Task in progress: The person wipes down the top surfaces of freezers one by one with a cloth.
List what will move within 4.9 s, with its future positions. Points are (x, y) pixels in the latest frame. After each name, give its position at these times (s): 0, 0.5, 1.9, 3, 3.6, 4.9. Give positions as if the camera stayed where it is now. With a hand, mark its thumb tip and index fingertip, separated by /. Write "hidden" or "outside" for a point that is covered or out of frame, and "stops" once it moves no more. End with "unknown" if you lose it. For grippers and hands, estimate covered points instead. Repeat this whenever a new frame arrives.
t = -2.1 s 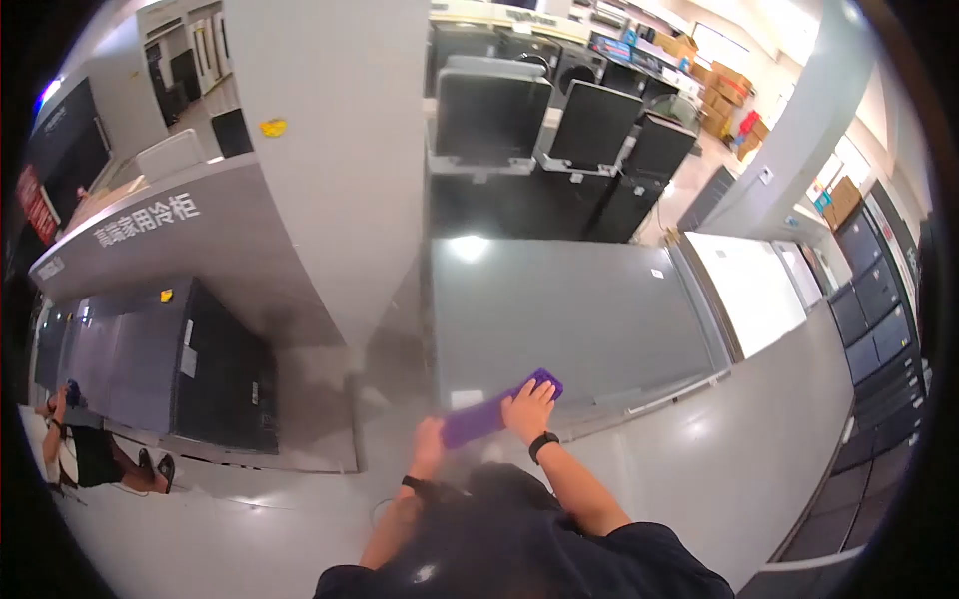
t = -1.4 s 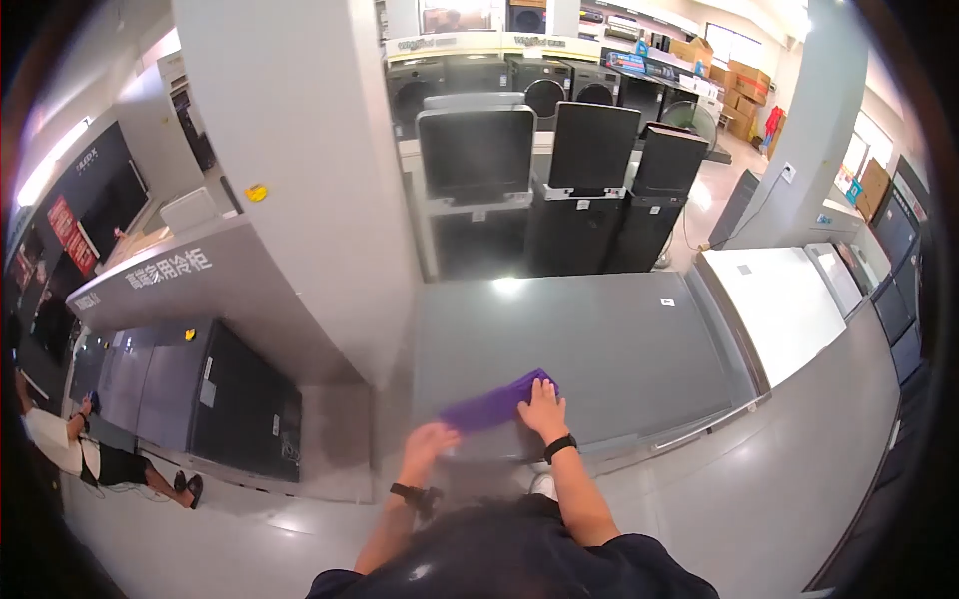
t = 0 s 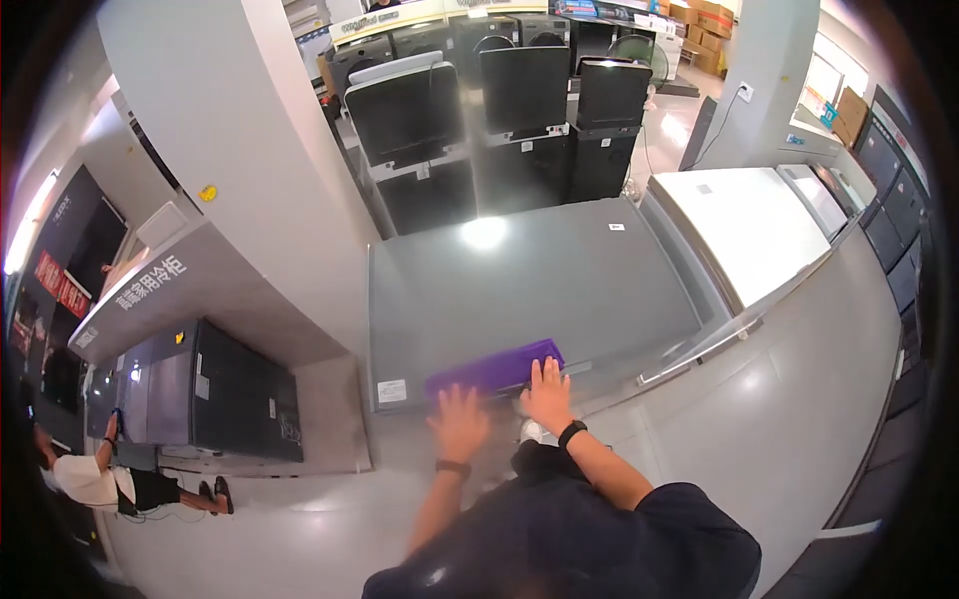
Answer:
purple cleaning cloth: (496, 371) (499, 371) (555, 344) (603, 425) (655, 310) (660, 349)
left hand: (483, 415)/(472, 389) (492, 403)/(477, 385) (530, 354)/(528, 346) (570, 464)/(561, 458) (635, 313)/(621, 313) (617, 371)/(616, 364)
right hand: (529, 391)/(541, 360) (540, 379)/(550, 354) (602, 339)/(597, 329) (630, 395)/(621, 391) (691, 284)/(689, 278) (701, 329)/(701, 323)

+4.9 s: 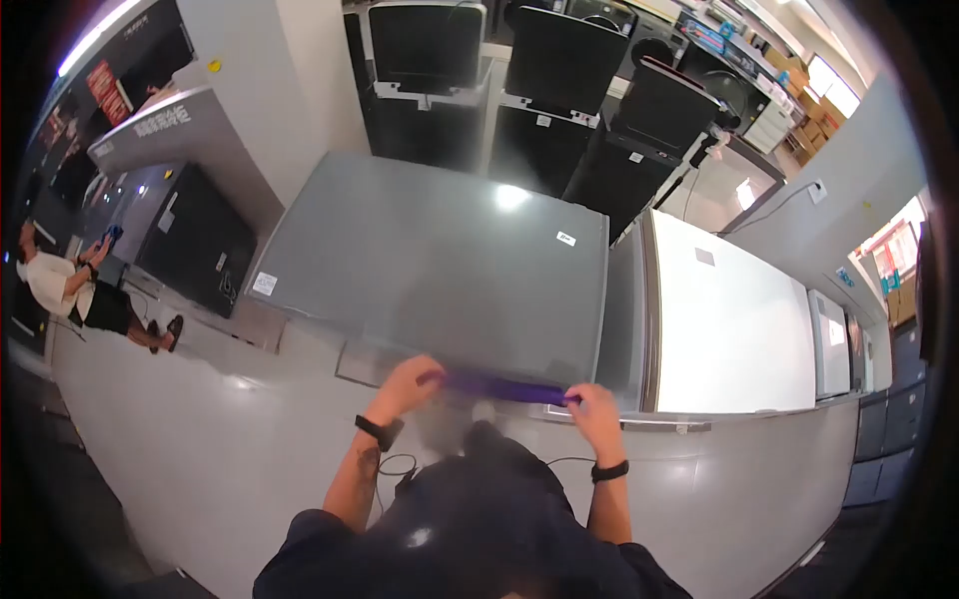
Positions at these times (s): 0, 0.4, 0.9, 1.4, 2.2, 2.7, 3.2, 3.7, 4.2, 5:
purple cleaning cloth: (501, 389) (542, 287) (506, 333) (501, 333) (519, 298) (545, 242) (557, 215) (549, 284) (521, 363) (510, 301)
left hand: (437, 380)/(441, 372) (454, 299)/(463, 288) (444, 373)/(452, 358) (480, 346)/(471, 310) (508, 301)/(497, 271) (537, 241)/(525, 216) (553, 209)/(541, 192) (543, 288)/(535, 260) (511, 365)/(505, 335) unknown
right hand: (571, 400)/(573, 394) (612, 347)/(613, 341) (558, 396)/(560, 385) (524, 351)/(542, 330) (534, 303)/(561, 284) (559, 242)/(581, 230) (572, 216)/(589, 206) (566, 296)/(588, 280) (540, 375)/(565, 356) (521, 313)/(546, 291)

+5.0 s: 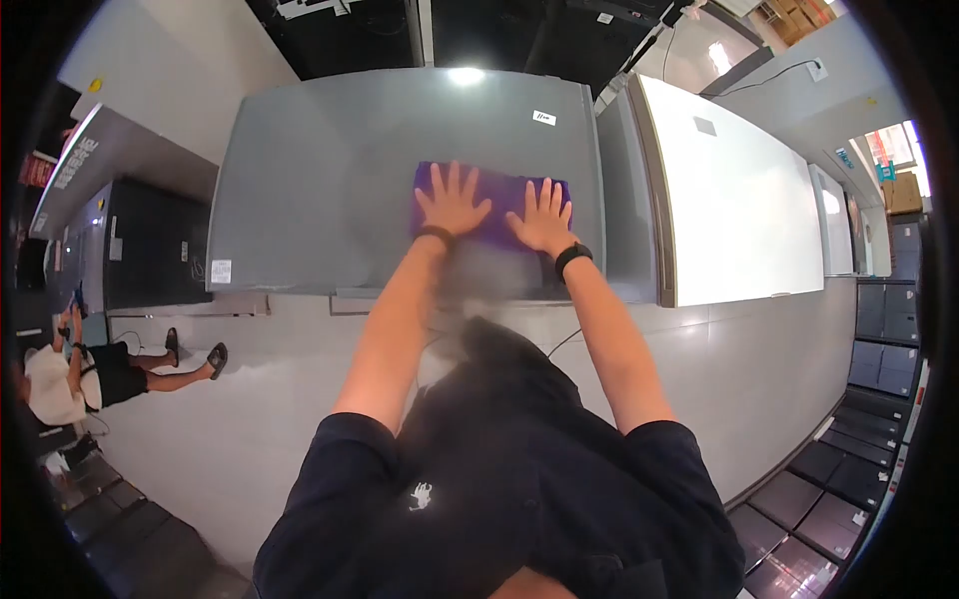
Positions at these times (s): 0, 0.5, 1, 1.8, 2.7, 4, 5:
purple cleaning cloth: (493, 204) (486, 113) (484, 93) (514, 197) (687, 348) (683, 189) (664, 106)
right hand: (509, 216)/(533, 184) (498, 121)/(517, 98) (490, 95)/(506, 73) (525, 208)/(533, 175) (706, 347)/(703, 330) (685, 225)/(690, 183) (665, 128)/(671, 104)

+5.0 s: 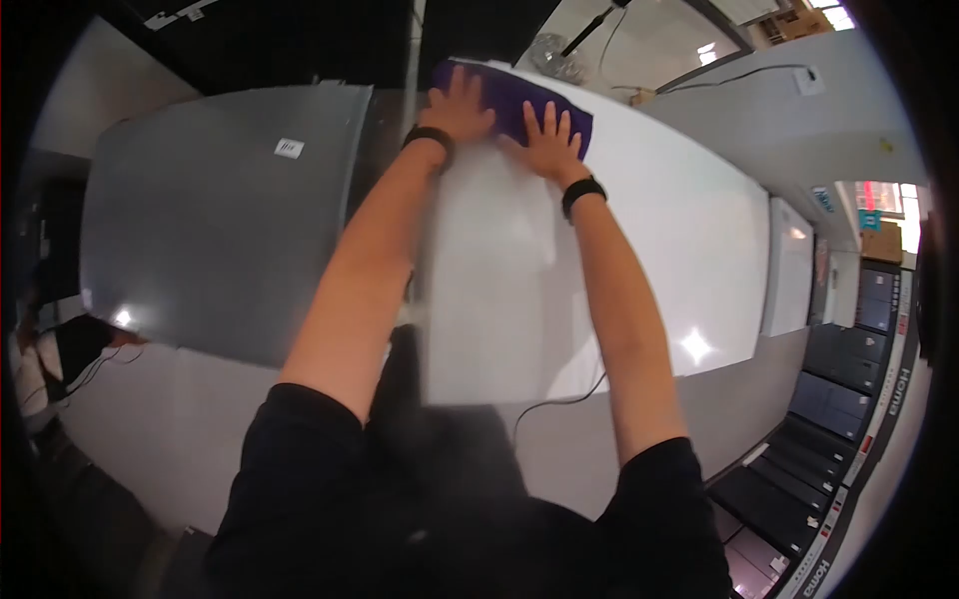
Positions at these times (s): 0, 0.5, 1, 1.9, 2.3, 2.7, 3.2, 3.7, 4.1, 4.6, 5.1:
purple cleaning cloth: (509, 108) (502, 273) (514, 342) (521, 247) (523, 164) (523, 122) (528, 121) (545, 275) (562, 341) (564, 351) (546, 321)
left hand: (491, 115)/(473, 78) (484, 282)/(458, 236) (490, 352)/(461, 315) (512, 244)/(488, 190) (519, 176)/(492, 126) (513, 127)/(501, 81) (517, 117)/(512, 76) (534, 273)/(530, 222) (546, 351)/(534, 311) (548, 363)/(534, 326) (523, 331)/(525, 286)
right hand: (496, 143)/(528, 104) (504, 315)/(521, 260) (519, 382)/(532, 339) (519, 325)/(539, 257) (526, 255)/(550, 167) (524, 218)/(547, 130) (516, 216)/(541, 136) (534, 361)/(558, 292) (569, 384)/(581, 344) (571, 385)/(582, 353) (539, 385)/(557, 334)

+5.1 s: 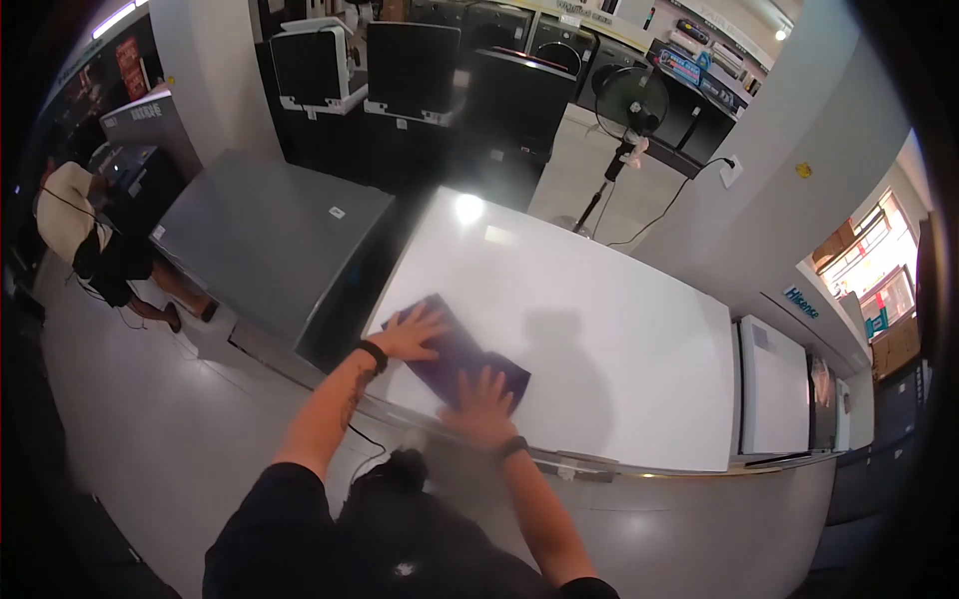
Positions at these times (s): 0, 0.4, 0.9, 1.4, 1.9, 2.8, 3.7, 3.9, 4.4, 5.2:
purple cleaning cloth: (456, 358) (458, 319) (474, 267) (491, 245) (463, 284) (530, 418) (651, 432) (658, 427) (697, 401) (691, 431)
left hand: (435, 360)/(446, 330) (450, 305)/(455, 289) (477, 254)/(479, 240) (496, 235)/(500, 222) (456, 271)/(455, 252) (516, 424)/(506, 388) (633, 455)/(636, 424) (635, 450)/(640, 421) (684, 430)/(692, 406) (672, 454)/(680, 435)
right hand: (439, 413)/(465, 374) (430, 363)/(462, 334) (438, 301)/(473, 281) (453, 274)/(487, 258) (459, 327)/(476, 297) (539, 456)/(548, 427) (656, 447)/(669, 433) (663, 436)/(685, 420) (703, 399)/(713, 386) (694, 439)/(706, 420)

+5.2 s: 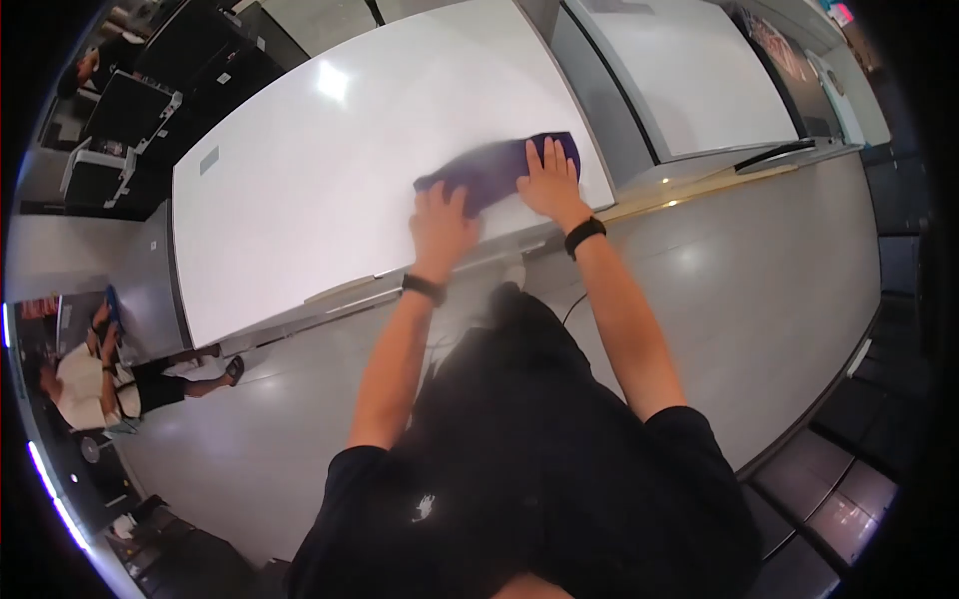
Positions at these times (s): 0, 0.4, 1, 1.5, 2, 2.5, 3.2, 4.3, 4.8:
purple cleaning cloth: (494, 172) (493, 215) (468, 145) (431, 52) (418, 40) (426, 88) (396, 234) (547, 176) (482, 168)
left hand: (466, 221)/(462, 190) (482, 266)/(464, 236) (481, 179)/(460, 157) (448, 81)/(424, 64) (434, 64)/(411, 55) (429, 120)/(410, 96) (380, 275)/(370, 250) (535, 224)/(524, 198) (428, 199)/(429, 177)
right hand: (521, 177)/(532, 142) (518, 218)/(528, 179) (473, 152)/(483, 115) (423, 68)/(427, 40) (421, 45)/(418, 27) (449, 92)/(447, 64) (417, 234)/(414, 213) (555, 184)/(552, 161) (507, 188)/(504, 152)

